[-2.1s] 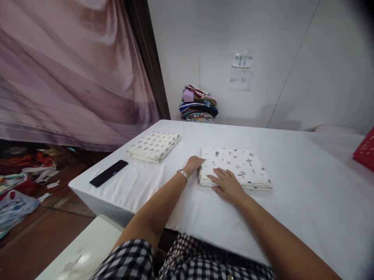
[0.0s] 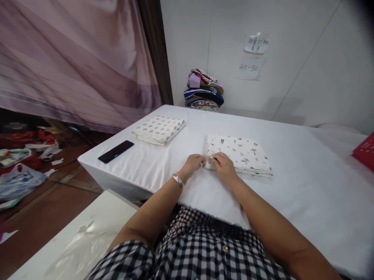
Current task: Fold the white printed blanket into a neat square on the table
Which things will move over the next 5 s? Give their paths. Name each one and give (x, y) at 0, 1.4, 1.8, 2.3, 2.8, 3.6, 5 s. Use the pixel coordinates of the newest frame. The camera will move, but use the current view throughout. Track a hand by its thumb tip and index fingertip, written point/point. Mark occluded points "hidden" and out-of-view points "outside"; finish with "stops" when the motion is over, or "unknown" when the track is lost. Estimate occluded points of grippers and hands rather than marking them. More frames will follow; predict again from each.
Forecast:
left hand: (206, 157)/(204, 163) (206, 159)/(203, 154) (208, 159)/(214, 154) (209, 164)/(211, 163) (207, 161)/(208, 159) (207, 160)/(208, 160) (211, 168)/(215, 165)
right hand: (213, 159)/(210, 159) (243, 168)/(238, 168) (276, 167)/(273, 170) (262, 167)/(269, 172) (269, 175)/(267, 176) (264, 180)/(262, 181) (270, 180)/(265, 177)

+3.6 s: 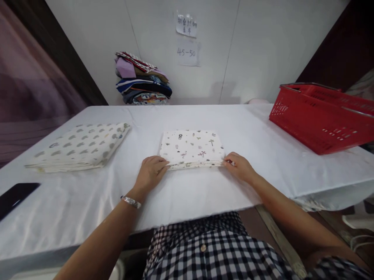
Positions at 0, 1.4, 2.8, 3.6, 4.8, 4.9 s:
white blanket with small colorful prints: (192, 148) (194, 149) (194, 151) (192, 153) (201, 146) (200, 146)
left hand: (168, 166)/(170, 164) (174, 173)/(178, 168) (183, 140)/(177, 135) (183, 143)/(176, 136) (176, 150)/(169, 144) (177, 151)/(171, 144)
right hand: (225, 163)/(224, 164) (229, 160)/(225, 159) (181, 144)/(180, 137) (196, 140)/(200, 132) (222, 135)/(225, 128) (222, 135)/(225, 127)

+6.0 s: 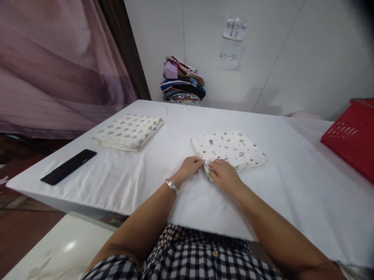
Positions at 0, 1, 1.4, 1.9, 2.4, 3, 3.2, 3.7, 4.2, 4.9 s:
left hand: (205, 161)/(202, 168) (206, 164)/(204, 173) (207, 163)/(207, 171) (206, 164)/(202, 172) (202, 151)/(199, 158) (195, 144)/(191, 138) (194, 141)/(192, 133) (192, 140)/(195, 136) (212, 168)/(215, 163) (214, 176)/(221, 168)
right hand: (213, 170)/(209, 172) (213, 174)/(209, 175) (217, 166)/(212, 167) (213, 181)/(209, 177) (215, 178)/(209, 178) (215, 177)/(210, 178) (213, 178)/(208, 175) (211, 178)/(207, 174) (213, 178)/(211, 180) (273, 159)/(270, 158)

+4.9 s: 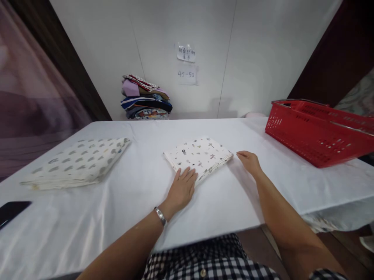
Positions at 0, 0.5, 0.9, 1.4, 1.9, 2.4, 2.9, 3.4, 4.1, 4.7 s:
left hand: (192, 184)/(198, 175) (191, 184)/(198, 175) (191, 184)/(198, 175) (191, 184)/(198, 175) (192, 183)/(199, 175) (192, 183)/(199, 175) (193, 185)/(199, 177) (195, 185)/(200, 179) (167, 165)/(168, 155) (163, 153)/(169, 148)
right hand: (237, 155)/(236, 154) (233, 154)/(230, 153) (232, 155)/(229, 153) (236, 155)/(232, 155) (231, 157)/(227, 154) (232, 156)/(229, 154) (222, 161)/(217, 155) (211, 173)/(207, 166) (194, 191)/(188, 181) (190, 189)/(181, 183)

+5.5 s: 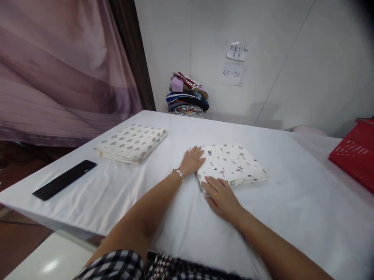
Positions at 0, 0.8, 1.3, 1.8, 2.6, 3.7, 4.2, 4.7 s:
left hand: (205, 159)/(206, 152) (197, 151)/(194, 145) (202, 159)/(199, 157) (204, 170)/(207, 161) (204, 171)/(210, 165) (204, 171)/(209, 168) (206, 167)/(208, 170) (206, 166)/(207, 169)
right hand: (209, 196)/(201, 184) (257, 170)/(260, 166) (263, 154)/(263, 146) (226, 184)/(221, 173) (226, 178)/(222, 179) (224, 183)/(220, 180) (228, 179)/(223, 177) (229, 178)/(223, 174)

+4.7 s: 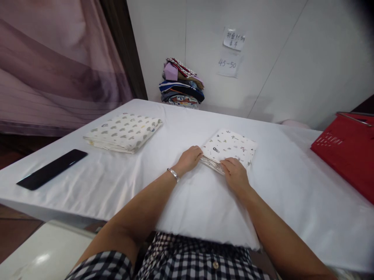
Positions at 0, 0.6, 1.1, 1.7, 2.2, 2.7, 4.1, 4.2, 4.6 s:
left hand: (202, 155)/(203, 157) (201, 155)/(204, 157) (206, 161)/(210, 160) (205, 159)/(207, 161) (206, 160)/(208, 161) (206, 162)/(209, 162) (199, 157)/(202, 155) (199, 157)/(202, 155) (217, 178)/(219, 177)
right hand: (224, 164)/(218, 162) (226, 165)/(218, 162) (224, 165)/(218, 164) (225, 167)/(217, 165) (219, 169)/(215, 162) (219, 167)/(215, 165) (235, 183)/(229, 171) (236, 183)/(230, 172) (263, 178)/(255, 170)

